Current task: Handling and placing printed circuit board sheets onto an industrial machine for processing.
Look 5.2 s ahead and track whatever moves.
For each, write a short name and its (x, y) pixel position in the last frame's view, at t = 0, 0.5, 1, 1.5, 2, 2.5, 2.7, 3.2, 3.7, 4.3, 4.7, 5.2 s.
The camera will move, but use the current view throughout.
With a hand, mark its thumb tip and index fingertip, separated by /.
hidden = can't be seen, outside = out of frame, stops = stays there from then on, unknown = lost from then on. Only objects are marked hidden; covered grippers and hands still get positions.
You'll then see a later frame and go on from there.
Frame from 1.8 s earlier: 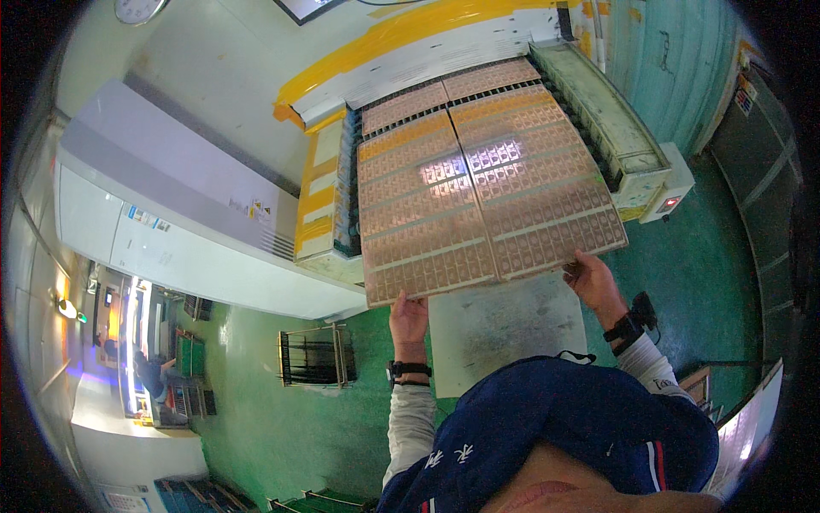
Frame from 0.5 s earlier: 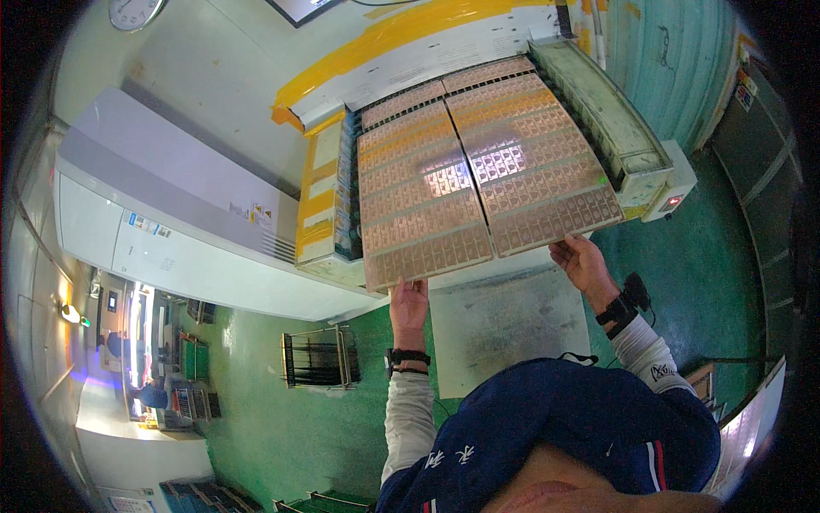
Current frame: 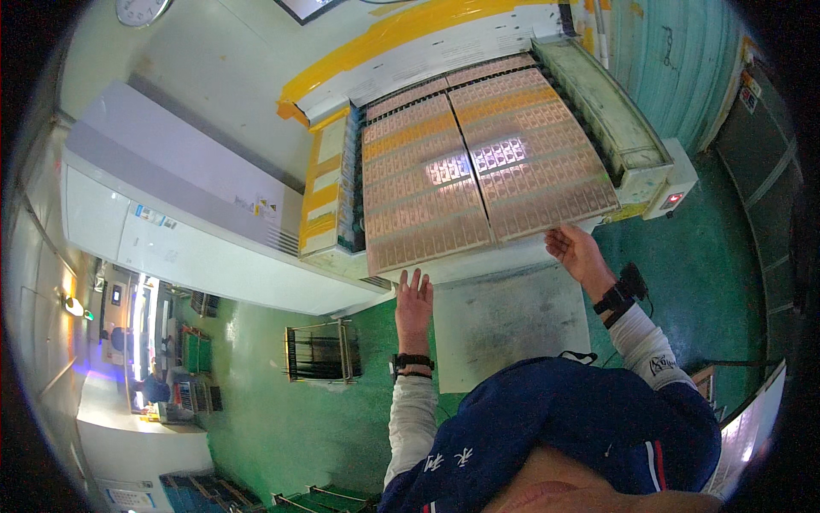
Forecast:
copper circuit board sheet: (420, 183) (453, 139) stops
copper circuit board sheet: (528, 151) (553, 99) stops
copper circuit board sheet: hidden hidden hidden (720, 432) (720, 432) (720, 432) (720, 432) (726, 430) (724, 428) (726, 411) stops
left hand: (403, 287)/(406, 275) (469, 340)/(477, 330) (506, 341)/(507, 330) (501, 311)/(507, 315) (540, 299)/(545, 304) (660, 354)/(660, 361) (686, 389)/(683, 394) (693, 406)/(691, 404) (693, 403)/(691, 403) (693, 374)/(694, 373) (695, 377)/(695, 373) (693, 386)/(696, 381)
right hand: (568, 226)/(559, 228) (573, 276)/(563, 278) (607, 309)/(600, 309) (613, 362)/(607, 361) (648, 438)/(647, 434) (657, 497)/(660, 494) (661, 498)/(665, 494) (665, 496)/(668, 491) (663, 496)/(666, 491) (667, 489)/(670, 485) (665, 481)/(666, 476) (668, 477)/(670, 467)

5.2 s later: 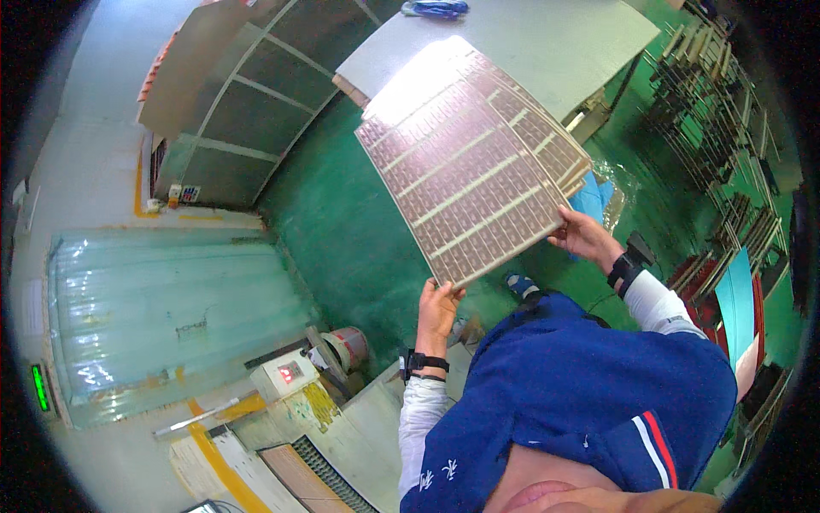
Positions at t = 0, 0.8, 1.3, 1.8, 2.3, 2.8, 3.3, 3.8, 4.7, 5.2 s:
copper circuit board sheet: (459, 182) (357, 316) (384, 459) (411, 459) (418, 462) (427, 455) (427, 480) (428, 486) (421, 508) (419, 507)
copper circuit board sheet: hidden hidden hidden (379, 476) (379, 474) (371, 439) (377, 470) (372, 464) stops
left hand: (447, 283)/(441, 275) (441, 380)/(425, 372) (485, 454)/(472, 454) (492, 460)/(484, 460) (496, 466)/(488, 465) (489, 477)/(481, 471) (470, 462)/(467, 457) (473, 467)/(466, 465) (476, 480)/(474, 479) (474, 484)/(468, 486)
right hand: (563, 208)/(551, 210) (462, 249)/(453, 247) (417, 394)/(417, 395) (414, 386)/(413, 386) (378, 355)/(380, 356) (412, 362)/(416, 363) (426, 406)/(428, 404) (407, 398)/(405, 398) (405, 405)/(409, 406) (399, 402)/(403, 402)

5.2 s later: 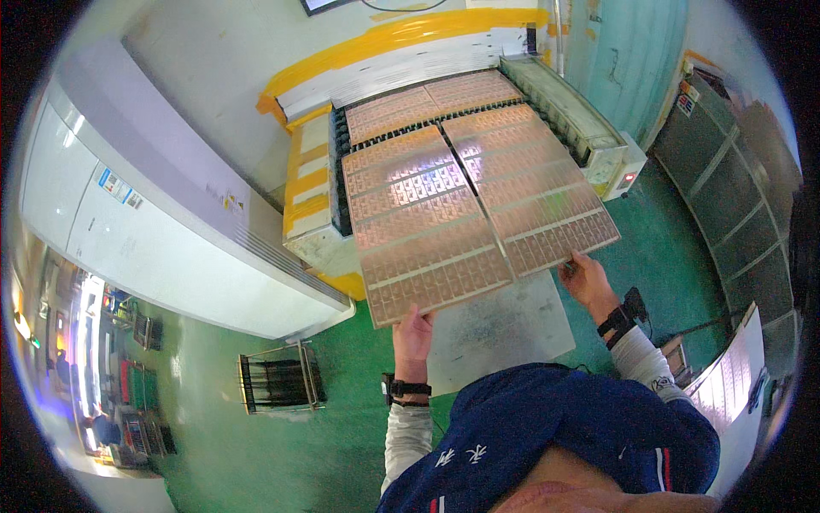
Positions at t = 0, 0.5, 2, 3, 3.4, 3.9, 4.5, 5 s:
copper circuit board sheet: (420, 221) (424, 223) (413, 191) (419, 163) (419, 163) (419, 163) (419, 163) hidden
copper circuit board sheet: (528, 182) (529, 188) (515, 161) (769, 255) stops
left hand: (415, 308)/(410, 297) (412, 301)/(410, 291) (403, 270)/(400, 265) (406, 267)/(410, 254) (471, 303)/(476, 293) (523, 297)/(529, 292) (637, 313)/(638, 317) (681, 350)/(679, 354)
right hand: (577, 252)/(574, 255) (570, 247)/(565, 250) (557, 221)/(552, 222) (555, 236)/(546, 236) (587, 269)/(581, 269) (648, 312)/(643, 309) (686, 440)/(688, 434) (681, 458)/(684, 452)

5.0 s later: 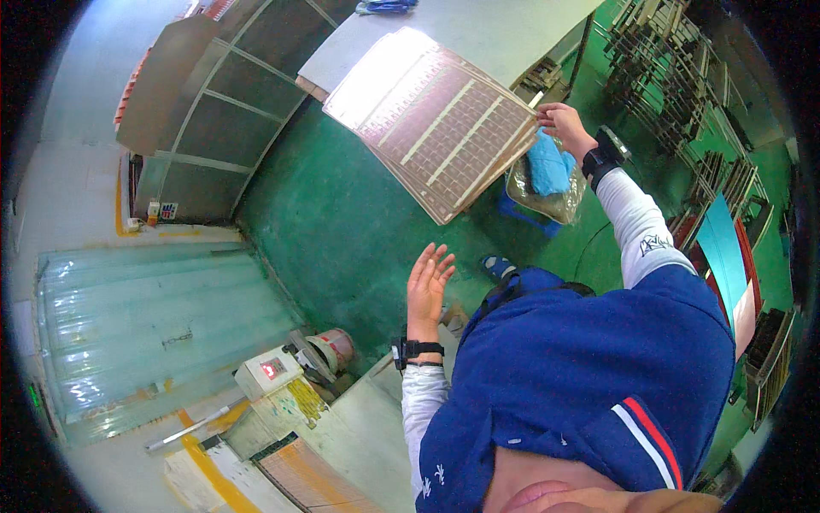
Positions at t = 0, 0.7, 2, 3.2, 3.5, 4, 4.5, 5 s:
copper circuit board sheet: (430, 126) (430, 113) (424, 135) (425, 182) (416, 176) (405, 193) (325, 360) (390, 488)
copper circuit board sheet: hidden hidden (495, 117) (499, 135) (487, 117) (475, 107) (357, 120) (304, 360)
left hand: (431, 262)/(435, 246) (444, 219)/(444, 206) (411, 222)/(407, 225) (415, 273)/(410, 266) (403, 267)/(397, 255) (402, 298)/(395, 287) (395, 421)/(386, 405) (488, 494)/(474, 489)
right hand: (548, 113)/(539, 109) (546, 113)/(538, 108) (528, 162)/(523, 168) (548, 166)/(541, 169) (542, 127)/(544, 142) (538, 115)/(532, 112) (497, 140)/(487, 138) (397, 312)/(385, 311)

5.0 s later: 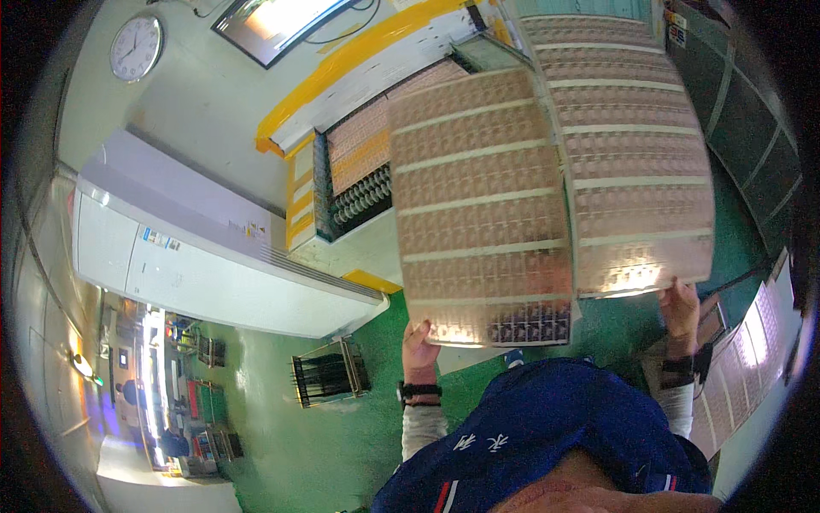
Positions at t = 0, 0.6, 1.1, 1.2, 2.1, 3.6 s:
copper circuit board sheet: (479, 208) (411, 264) (400, 241) (397, 241) (393, 226) (397, 222)
copper circuit board sheet: (628, 154) (520, 207) (499, 195) (496, 196) (501, 177) (499, 171)
left hand: (426, 324)/(429, 303) (395, 356)/(397, 346) (383, 331)/(388, 317) (381, 328)/(385, 316) (382, 319)/(381, 310) (389, 313)/(387, 301)
right hand: (679, 284)/(678, 270) (592, 268)/(592, 263) (553, 269)/(549, 271) (546, 269)/(541, 270) (552, 243)/(549, 245) (545, 240)/(539, 242)

